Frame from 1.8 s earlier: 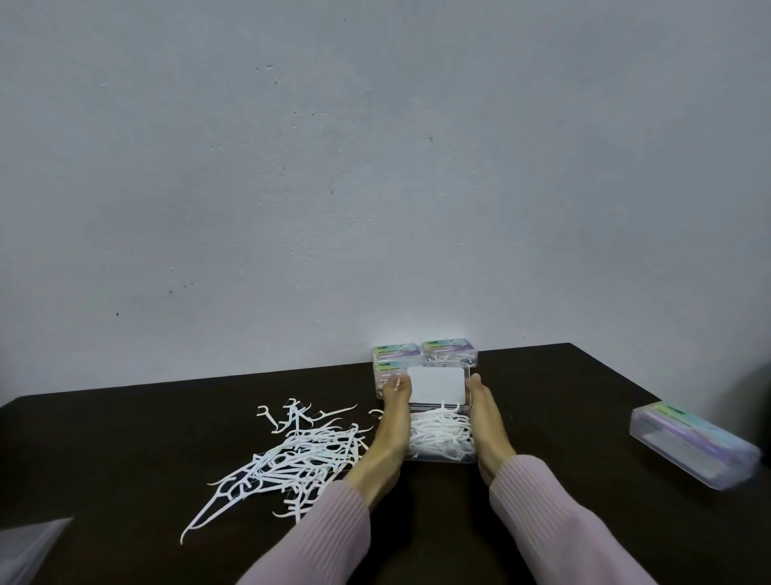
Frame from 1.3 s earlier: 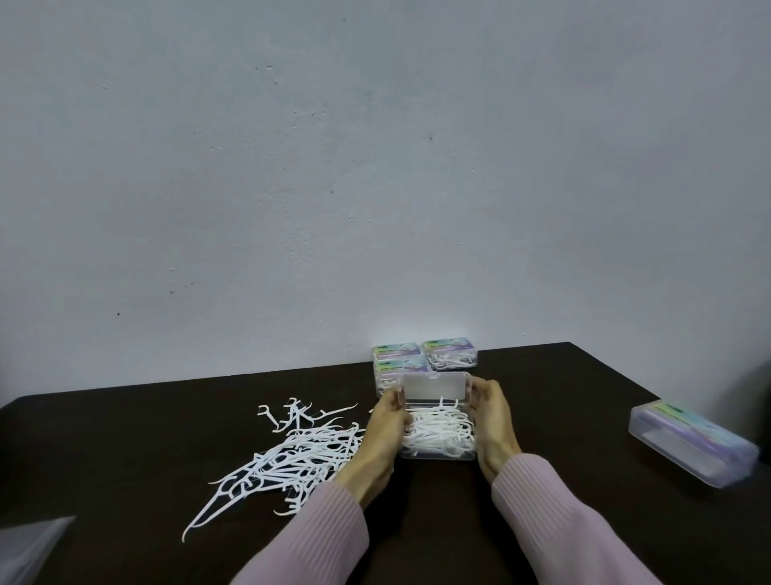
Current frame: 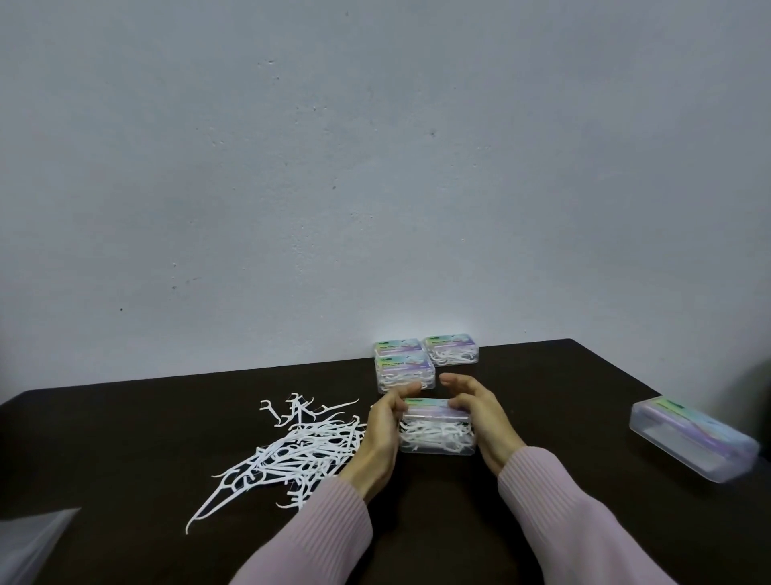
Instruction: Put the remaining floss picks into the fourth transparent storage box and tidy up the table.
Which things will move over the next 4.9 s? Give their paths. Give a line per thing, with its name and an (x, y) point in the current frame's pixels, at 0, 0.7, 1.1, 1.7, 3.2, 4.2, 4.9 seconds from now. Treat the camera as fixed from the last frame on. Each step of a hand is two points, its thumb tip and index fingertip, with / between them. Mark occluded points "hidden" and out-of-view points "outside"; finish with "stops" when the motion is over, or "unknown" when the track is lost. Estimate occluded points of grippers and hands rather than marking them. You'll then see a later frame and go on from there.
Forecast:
clear plastic floss pick box: (436, 427) (440, 424) (431, 418) (480, 376) (468, 361) stops
clear plastic floss pick box: (694, 438) (694, 438) (694, 438) (694, 438) (667, 420) (430, 393) (438, 398)
left hand: (403, 409)/(426, 391) (423, 421)/(430, 391) (395, 390)/(403, 372) (409, 399)/(399, 381) (558, 421)/(572, 407) (403, 378)/(406, 366) (417, 403)/(415, 397)
right hand: (451, 406)/(437, 381) (452, 405)/(432, 388) (419, 400)/(416, 392) (459, 384)/(466, 359) (639, 429)/(667, 392) (416, 410)/(447, 361) (425, 396)/(448, 351)

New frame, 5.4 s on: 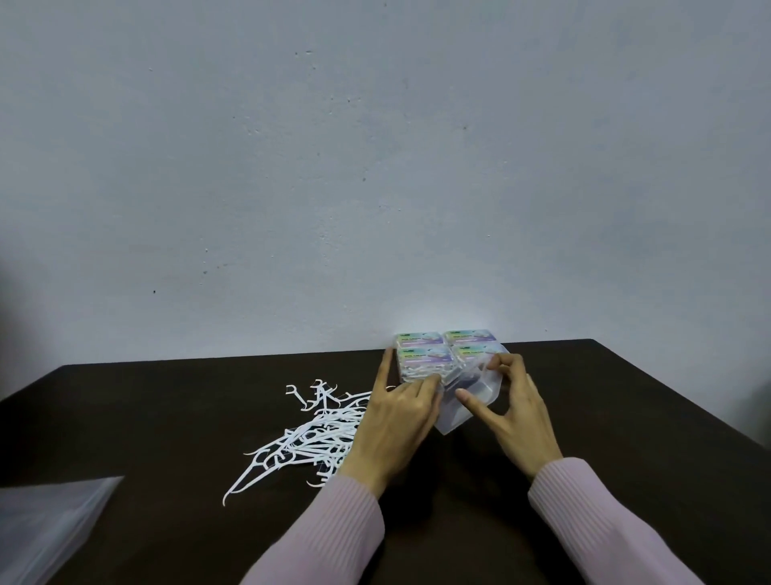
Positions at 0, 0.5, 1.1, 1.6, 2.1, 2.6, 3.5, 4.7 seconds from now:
pile of white floss picks: (323, 437) (323, 437) (323, 437) (343, 435) (336, 431) (335, 434) (341, 434) (327, 435)
bunch of white floss picks: hidden hidden hidden hidden hidden hidden (341, 413) (449, 391)
left hand: (436, 388)/(431, 379) (393, 393)/(402, 364) (370, 391)/(386, 367) (329, 480)/(314, 401) (331, 475)/(317, 400) (314, 462)/(314, 416) (308, 417)/(312, 415) (431, 373)/(435, 369)
right hand: (456, 394)/(483, 367) (464, 402)/(487, 357) (462, 411)/(467, 381) (369, 440)/(374, 394) (345, 437)/(352, 411) (347, 449)/(348, 413) (376, 412)/(378, 404) (467, 394)/(459, 384)

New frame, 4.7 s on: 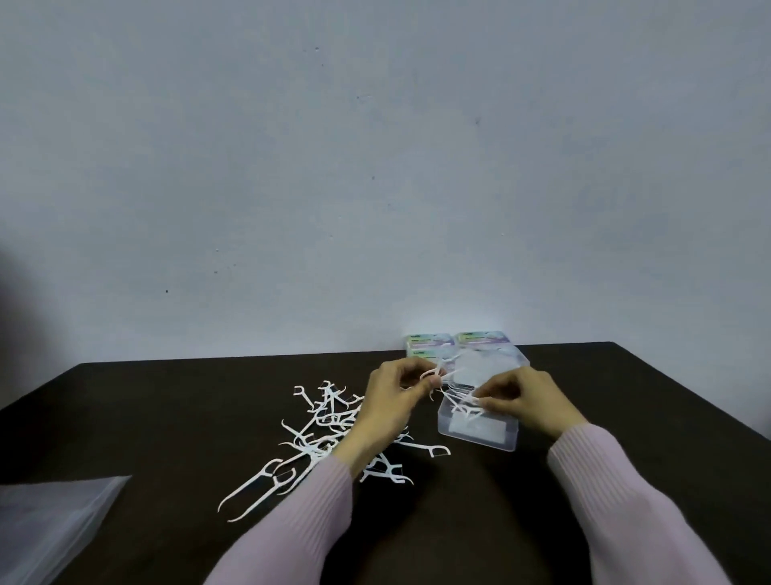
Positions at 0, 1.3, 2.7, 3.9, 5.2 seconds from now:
pile of white floss picks: (328, 439) (328, 439) (328, 439) (336, 445) (350, 430)
bunch of white floss picks: (459, 396) (480, 426) stops
bunch of white floss picks: hidden hidden hidden (383, 449) (454, 385)
left hand: (441, 377)/(444, 372) (432, 393)/(450, 379) (296, 499)/(292, 443) (322, 470)/(315, 406) (357, 413)/(361, 415)
right hand: (478, 399)/(471, 388) (534, 460)/(531, 461) (400, 438)/(391, 432) (368, 460)/(363, 431) (467, 385)/(465, 378)

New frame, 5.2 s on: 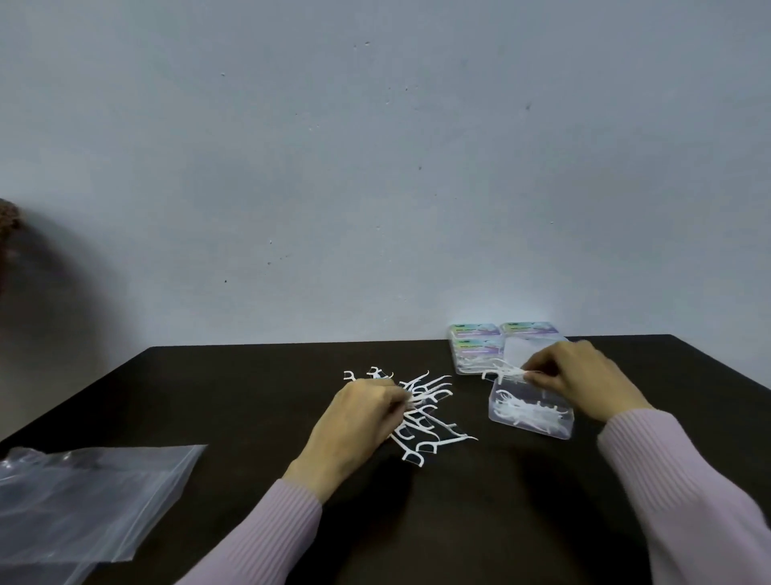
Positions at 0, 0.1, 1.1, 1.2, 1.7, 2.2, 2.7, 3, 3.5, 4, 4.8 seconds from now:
pile of white floss picks: (413, 416) (413, 416) (413, 416) (413, 416) (413, 416) (413, 416) (413, 416) (397, 414) (395, 408) (402, 418) (403, 430)
bunch of white floss picks: (506, 372) (522, 377) (542, 398) (541, 398) (532, 406) hidden hidden hidden hidden hidden hidden
left hand: (412, 396)/(415, 398) (428, 391)/(433, 383) (519, 384)/(540, 359) (514, 383)/(535, 365) (508, 385)/(511, 380) (460, 388)/(473, 379) (387, 440)/(386, 403) (375, 442)/(380, 412) (359, 386)/(371, 352) (363, 391)/(388, 381) (389, 443)/(395, 393)
right hand: (520, 372)/(516, 365) (538, 378)/(533, 371) (564, 402)/(558, 388) (564, 398)/(559, 386) (542, 390)/(541, 391) (484, 413)/(476, 405) (459, 419)/(447, 415) (439, 431)/(433, 425) (435, 395)/(404, 359) (446, 397)/(410, 390) (432, 429)/(428, 421)

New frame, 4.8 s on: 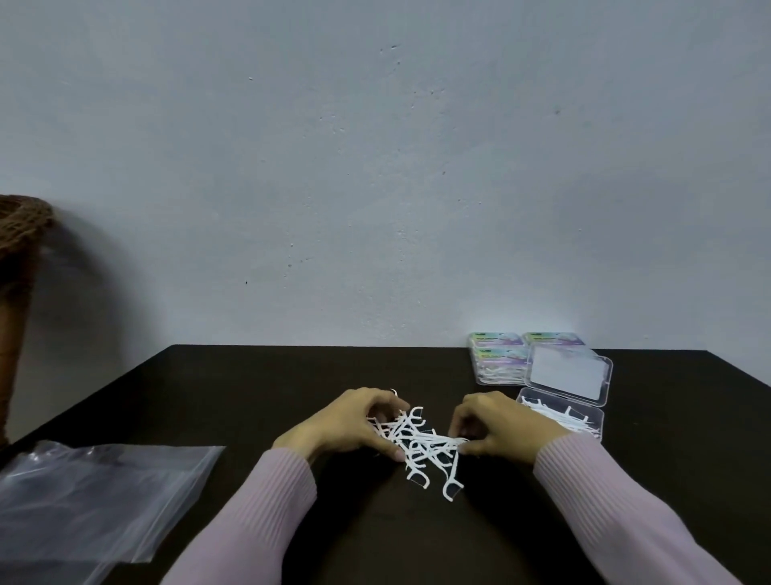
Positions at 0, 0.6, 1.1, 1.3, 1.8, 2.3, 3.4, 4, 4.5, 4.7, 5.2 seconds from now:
pile of white floss picks: (422, 443) (429, 443) (435, 445) (445, 455) stops
bunch of white floss picks: hidden hidden (420, 415) (424, 403) (468, 380) (559, 389) (551, 413) (547, 401) (552, 421) hidden hidden
left hand: (406, 454)/(413, 402) (407, 444)/(416, 418) (407, 421)/(410, 410) (411, 413)/(412, 402) (465, 390)/(467, 379) (544, 395)/(546, 384) (521, 425)/(533, 400) (516, 380)/(519, 373) (527, 374)/(528, 365) (502, 389)/(507, 382) (401, 427)/(424, 413)
right hand: (451, 442)/(446, 433) (449, 444)/(452, 443) (462, 436)/(459, 431) (467, 425)/(463, 420) (570, 396)/(564, 389) (584, 408)/(571, 387) (589, 406)/(587, 403) (576, 415)/(570, 407) (563, 401)/(551, 393) (528, 402)/(518, 399) (478, 454)/(463, 436)

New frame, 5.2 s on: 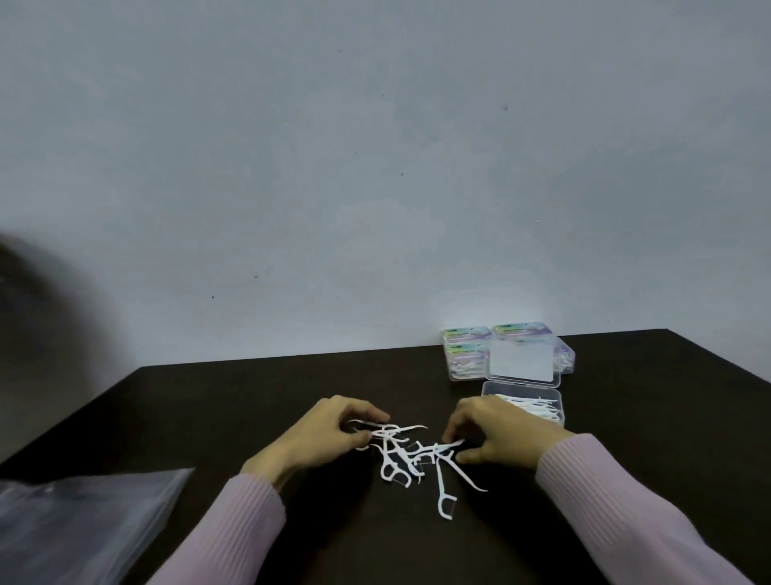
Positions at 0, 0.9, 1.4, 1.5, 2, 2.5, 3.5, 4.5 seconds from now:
pile of white floss picks: (412, 455) (400, 444) (404, 436) (405, 435) (410, 441) (409, 437) (423, 436) (423, 436)
bunch of white floss picks: hidden hidden hidden hidden (394, 438) (396, 431) (455, 373) (526, 392)
left hand: (373, 431)/(395, 415) (420, 460)/(395, 427) (408, 445)/(395, 422) (412, 455)/(399, 427) (390, 434)/(391, 433) (390, 421)/(392, 419) (451, 381)/(451, 375) (519, 394)/(522, 371)
right hand: (449, 450)/(435, 434) (423, 459)/(419, 427) (426, 444)/(424, 414) (429, 439)/(430, 422) (441, 445)/(452, 432) (455, 427)/(461, 427) (530, 378)/(528, 375) (565, 359)/(559, 346)

